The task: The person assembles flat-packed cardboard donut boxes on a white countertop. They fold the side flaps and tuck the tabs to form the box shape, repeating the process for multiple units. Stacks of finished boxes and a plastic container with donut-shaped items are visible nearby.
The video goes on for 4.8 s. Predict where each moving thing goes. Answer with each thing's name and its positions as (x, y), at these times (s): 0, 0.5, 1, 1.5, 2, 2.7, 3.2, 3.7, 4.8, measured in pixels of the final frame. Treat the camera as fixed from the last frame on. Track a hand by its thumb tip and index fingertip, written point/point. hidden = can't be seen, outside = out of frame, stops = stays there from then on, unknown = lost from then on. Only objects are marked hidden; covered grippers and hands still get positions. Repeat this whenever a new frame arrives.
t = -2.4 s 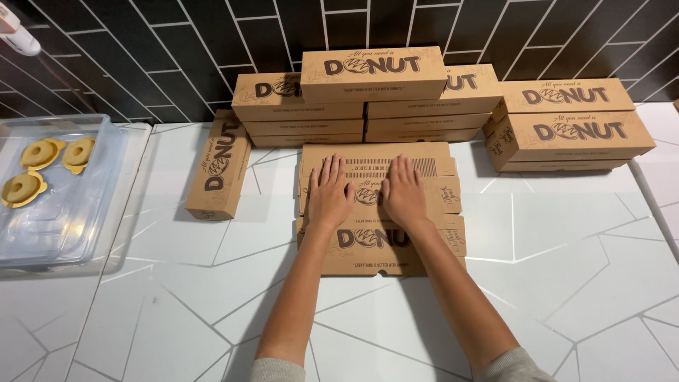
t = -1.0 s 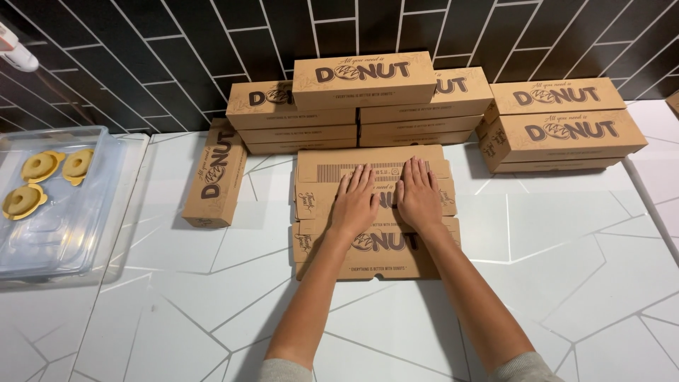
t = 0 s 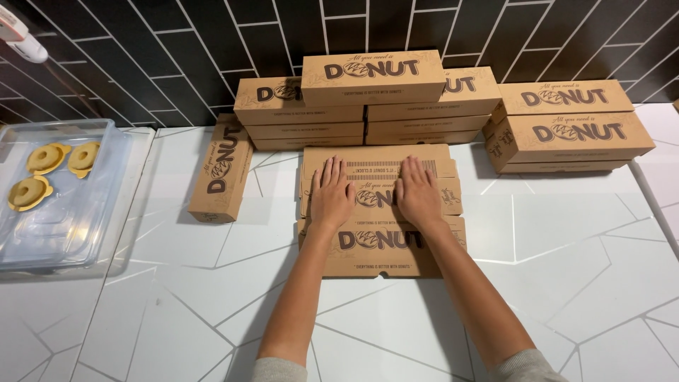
flat cardboard donut box blank: (380, 194) (380, 194) (379, 197) (378, 194) (378, 194) (373, 200) (372, 194) (395, 228) (363, 225)
left hand: (353, 184)/(345, 162) (354, 184)/(345, 163) (399, 192)/(395, 171) (343, 185)/(333, 163) (310, 205)/(297, 191) (294, 212)/(287, 205) (278, 204)/(272, 186) (334, 222)/(341, 202) (384, 184)/(390, 163)
right hand: (396, 180)/(402, 160) (388, 182)/(394, 162) (408, 179)/(415, 160) (406, 183)/(412, 164) (455, 201)/(454, 192) (440, 222)/(445, 202) (445, 225)/(438, 217) (487, 229)/(487, 223) (434, 147)/(415, 160)

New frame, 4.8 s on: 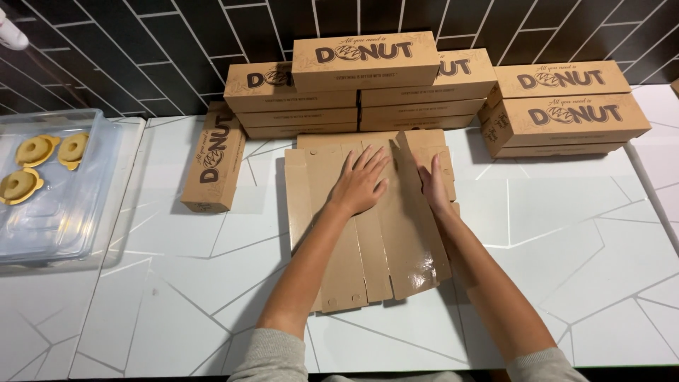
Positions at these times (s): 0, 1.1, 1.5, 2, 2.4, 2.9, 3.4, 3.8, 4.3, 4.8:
left hand: (385, 180)/(391, 158) (389, 180)/(392, 146) (401, 186)/(397, 166) (398, 183)/(397, 161) (397, 185)/(392, 155) (399, 184)/(393, 157) (401, 184)/(392, 168) (404, 201)/(384, 158) (400, 192)/(383, 156) (403, 191)/(385, 159)
right hand: (438, 142)/(417, 154) (388, 277)/(405, 233) (398, 273)/(404, 236) (402, 211)/(399, 190) (399, 176)/(392, 160) (433, 272)/(420, 245) (431, 260)/(420, 235) (406, 193)/(396, 175) (395, 173)/(387, 156) (445, 264)/(430, 239)

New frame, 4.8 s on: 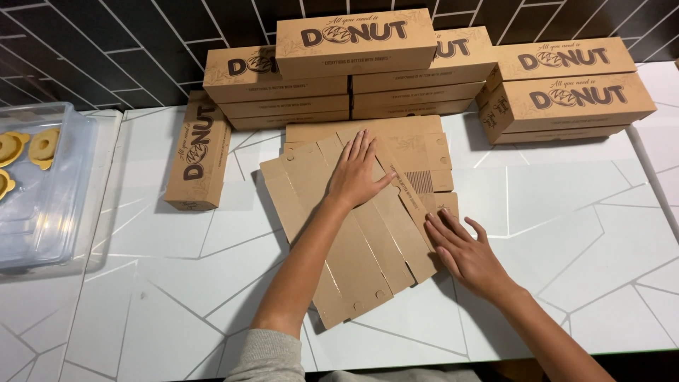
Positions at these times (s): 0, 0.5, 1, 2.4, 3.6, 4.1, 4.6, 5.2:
left hand: (394, 176)/(374, 142) (408, 195)/(380, 158) (404, 197)/(378, 148) (407, 197)/(376, 147) (407, 196)/(379, 152) (406, 196)/(378, 146) stops
right hand: (437, 249)/(422, 224) (438, 242)/(423, 223) (397, 163)/(384, 152) (447, 235)/(431, 224) (383, 147)/(375, 141) (399, 163)/(387, 156) (462, 248)/(441, 236) (410, 181)/(397, 174)

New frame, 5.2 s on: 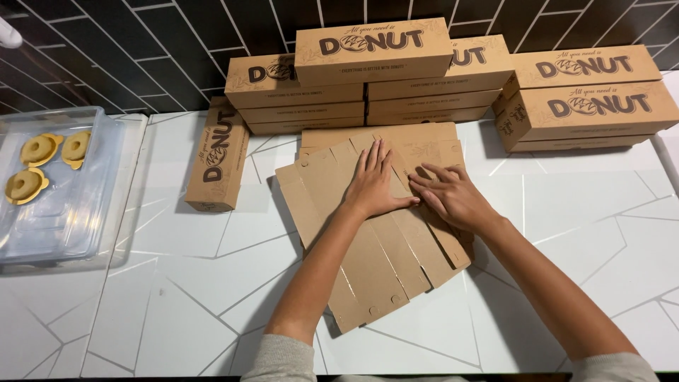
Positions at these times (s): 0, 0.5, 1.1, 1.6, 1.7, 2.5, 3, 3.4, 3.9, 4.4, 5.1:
right hand: (423, 191)/(410, 183) (400, 159)/(392, 154) (388, 149)/(383, 144) (437, 218)/(421, 204) (451, 238)/(434, 222) (426, 188)/(411, 187) (399, 151)/(387, 151) (405, 159)/(393, 155) (462, 239)/(440, 226) (452, 227)/(435, 217) (394, 143)/(387, 140)

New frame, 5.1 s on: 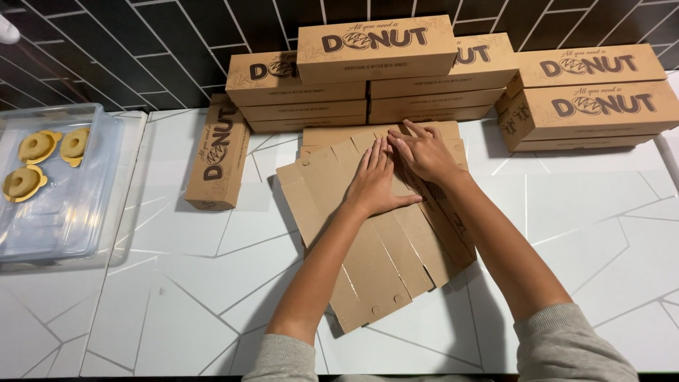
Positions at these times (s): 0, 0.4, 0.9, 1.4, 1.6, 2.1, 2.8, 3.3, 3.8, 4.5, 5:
right hand: (397, 142)/(390, 139) (430, 187)/(417, 175) (470, 264)/(454, 246) (430, 191)/(415, 181) (412, 165)/(400, 158) (410, 161)/(400, 156) (477, 264)/(457, 251) (439, 194)/(422, 190) (402, 149)/(393, 144) (470, 250)/(449, 236) (444, 205)/(426, 198)

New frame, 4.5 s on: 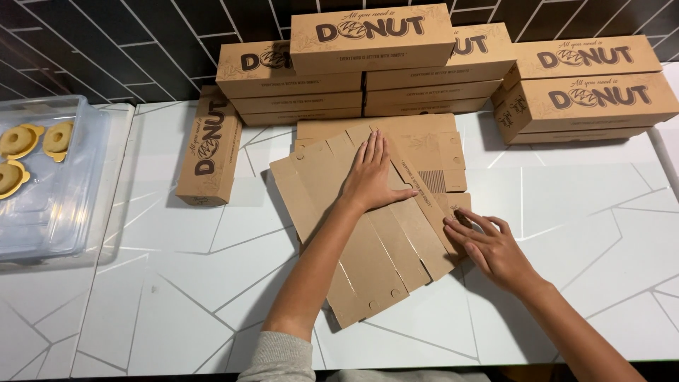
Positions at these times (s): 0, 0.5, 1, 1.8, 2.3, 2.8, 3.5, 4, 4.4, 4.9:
right hand: (465, 243)/(444, 228) (439, 198)/(421, 191) (398, 141)/(388, 138) (470, 252)/(451, 241) (428, 181)/(412, 178) (395, 140)/(389, 142) (475, 246)/(454, 240) (434, 193)/(417, 190) (400, 143)/(390, 144) (416, 170)/(405, 166)

